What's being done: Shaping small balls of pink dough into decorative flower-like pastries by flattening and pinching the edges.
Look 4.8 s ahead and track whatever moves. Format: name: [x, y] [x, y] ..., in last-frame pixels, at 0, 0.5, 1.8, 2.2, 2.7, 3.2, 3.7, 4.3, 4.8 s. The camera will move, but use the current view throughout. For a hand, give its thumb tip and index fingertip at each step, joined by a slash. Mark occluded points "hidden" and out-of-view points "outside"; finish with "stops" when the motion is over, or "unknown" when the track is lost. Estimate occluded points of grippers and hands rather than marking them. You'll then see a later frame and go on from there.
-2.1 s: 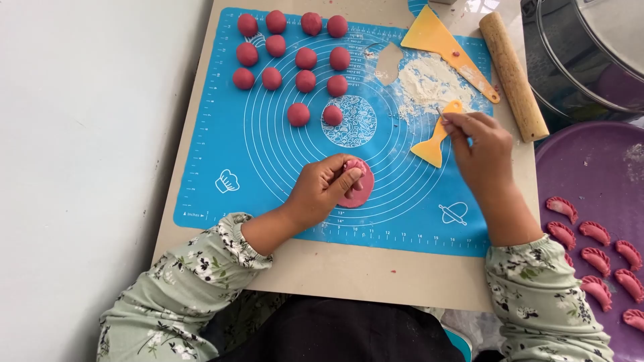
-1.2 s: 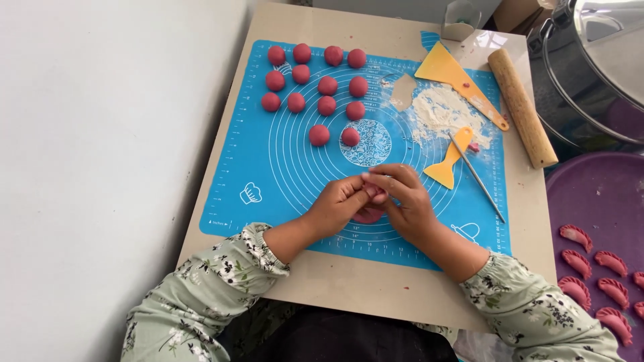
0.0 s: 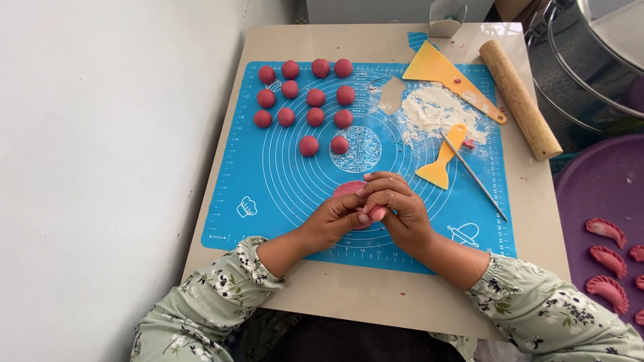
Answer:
small pink dough piece: [367, 210] [365, 210] [368, 217] [361, 213] [358, 203] [372, 214] [366, 217] [353, 199] [363, 204]
left hand: [366, 217]/[378, 208] [367, 210]/[377, 210] [372, 220]/[373, 233] [371, 217]/[368, 229] [362, 203]/[369, 217] [363, 215]/[380, 224] [366, 219]/[380, 220] [358, 199]/[355, 175] [361, 201]/[358, 176]
right hand: [372, 215]/[361, 209] [358, 230]/[343, 196] [361, 227]/[354, 202] [351, 226]/[346, 192] [353, 215]/[350, 189] [364, 224]/[356, 199] [366, 231]/[345, 192] [352, 217]/[350, 185] [356, 212]/[357, 194]

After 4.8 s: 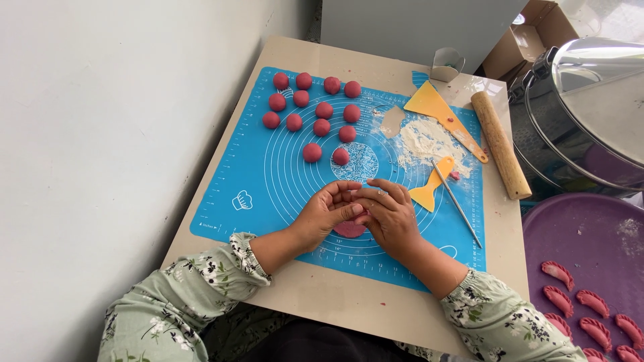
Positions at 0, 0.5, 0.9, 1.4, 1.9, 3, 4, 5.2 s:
small pink dough piece: [360, 212] [360, 212] [359, 208] [359, 205] [362, 213] [358, 211] [356, 210] [373, 201]
left hand: [361, 207]/[359, 185] [363, 213]/[357, 219] [364, 212]/[363, 212] [360, 203]/[365, 204] [360, 208]/[368, 213] [356, 202]/[365, 208] [368, 222]/[366, 216] [351, 207]/[354, 195]
right hand: [351, 219]/[354, 203] [356, 220]/[354, 206] [357, 218]/[352, 190] [352, 214]/[355, 192] [358, 213]/[356, 204] [356, 211]/[352, 194] [355, 212]/[348, 199] [368, 200]/[363, 191]

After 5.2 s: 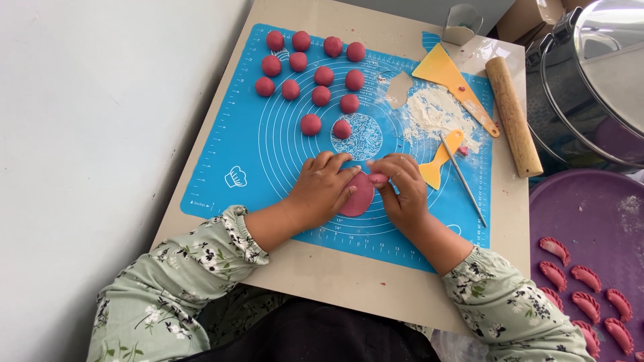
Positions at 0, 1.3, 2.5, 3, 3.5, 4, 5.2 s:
small pink dough piece: [378, 179] [371, 199] [365, 208] [362, 195] [361, 197] [361, 186] [366, 196]
left hand: [354, 185]/[357, 171] [372, 203]/[381, 207] [370, 213]/[374, 206] [363, 191]/[373, 193] [372, 204]/[366, 208] [368, 193]/[363, 202] [365, 204]/[370, 207]
right hand: [373, 178]/[368, 168] [361, 198]/[361, 184] [364, 218]/[354, 196] [348, 199]/[354, 172] [361, 199]/[354, 181] [350, 210]/[359, 165] [358, 202]/[357, 176]

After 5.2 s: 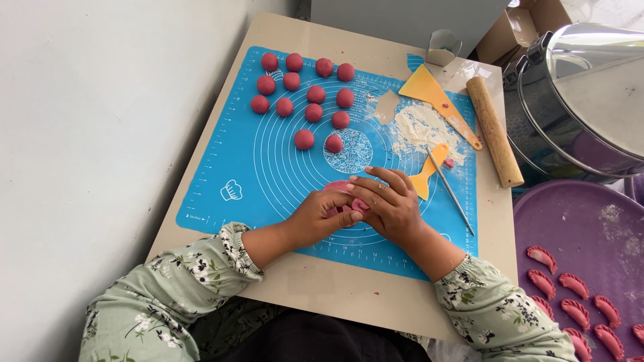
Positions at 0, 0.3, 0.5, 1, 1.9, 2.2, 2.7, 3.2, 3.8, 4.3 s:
left hand: [359, 213]/[364, 217] [364, 219]/[366, 218] [363, 215]/[368, 217] [360, 207]/[365, 214] [359, 200]/[369, 204] [354, 197]/[367, 198] [356, 210]/[362, 218] [361, 213]/[365, 210] [358, 204]/[360, 208] [357, 203]/[356, 199]
right hand: [351, 213]/[351, 187] [360, 223]/[348, 200] [358, 216]/[345, 191] [343, 214]/[343, 185] [351, 215]/[358, 180] [361, 217]/[344, 183] [350, 209]/[347, 191] [365, 221]/[349, 188] [349, 206]/[345, 182] [354, 196]/[345, 180]

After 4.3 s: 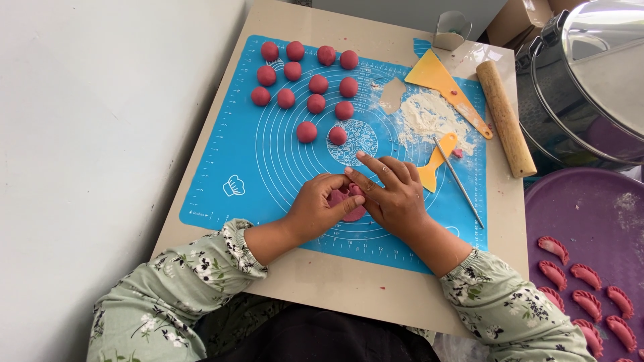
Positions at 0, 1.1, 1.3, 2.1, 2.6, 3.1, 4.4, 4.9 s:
flat pink dough wrapper: [347, 202] [347, 202] [347, 202] [347, 202] [347, 202] [347, 202] [351, 199] [345, 176]
small pink dough piece: [355, 191] [352, 191] [354, 191] [359, 191] hidden hidden [382, 148] [380, 157]
left hand: [360, 197]/[359, 193] [361, 193]/[361, 193] [352, 184]/[359, 186] [354, 182]/[367, 191] [382, 153]/[384, 107] [405, 199]/[405, 157] [354, 192]/[352, 172] [345, 166]/[349, 164]
right hand: [357, 190]/[348, 173] [356, 193]/[346, 173] [353, 200]/[351, 177] [362, 229]/[356, 171] [422, 241]/[413, 156] [428, 205]/[422, 142] [379, 158]/[381, 146] [377, 164]/[380, 152]

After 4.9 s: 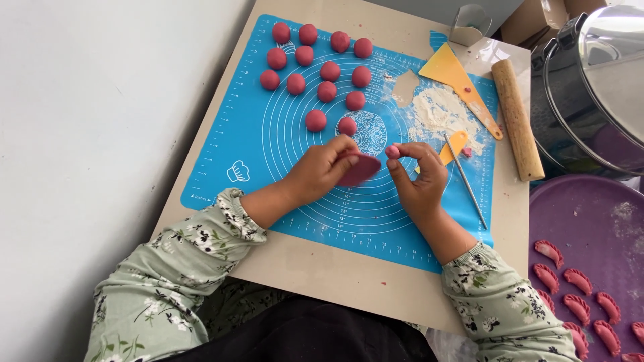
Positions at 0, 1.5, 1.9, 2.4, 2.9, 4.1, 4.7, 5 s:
flat pink dough wrapper: [357, 169] [353, 165] [348, 158] [351, 162] [356, 167] stops
small pink dough piece: [392, 152] [365, 165] [358, 160] [350, 162] [358, 165] [356, 167] hidden hidden
left hand: [357, 158]/[361, 157] [355, 159]/[359, 145] [350, 154]/[355, 141] [343, 147]/[354, 142] [348, 153]/[361, 147] [365, 179]/[368, 158] [364, 171]/[370, 160] [364, 172]/[371, 157]
right hand: [389, 158]/[393, 147] [354, 177]/[364, 157] [358, 174]/[358, 167] [346, 192]/[353, 171] [360, 169]/[365, 162] [371, 164]/[373, 162] [373, 159]/[373, 150] [372, 161]/[372, 158]

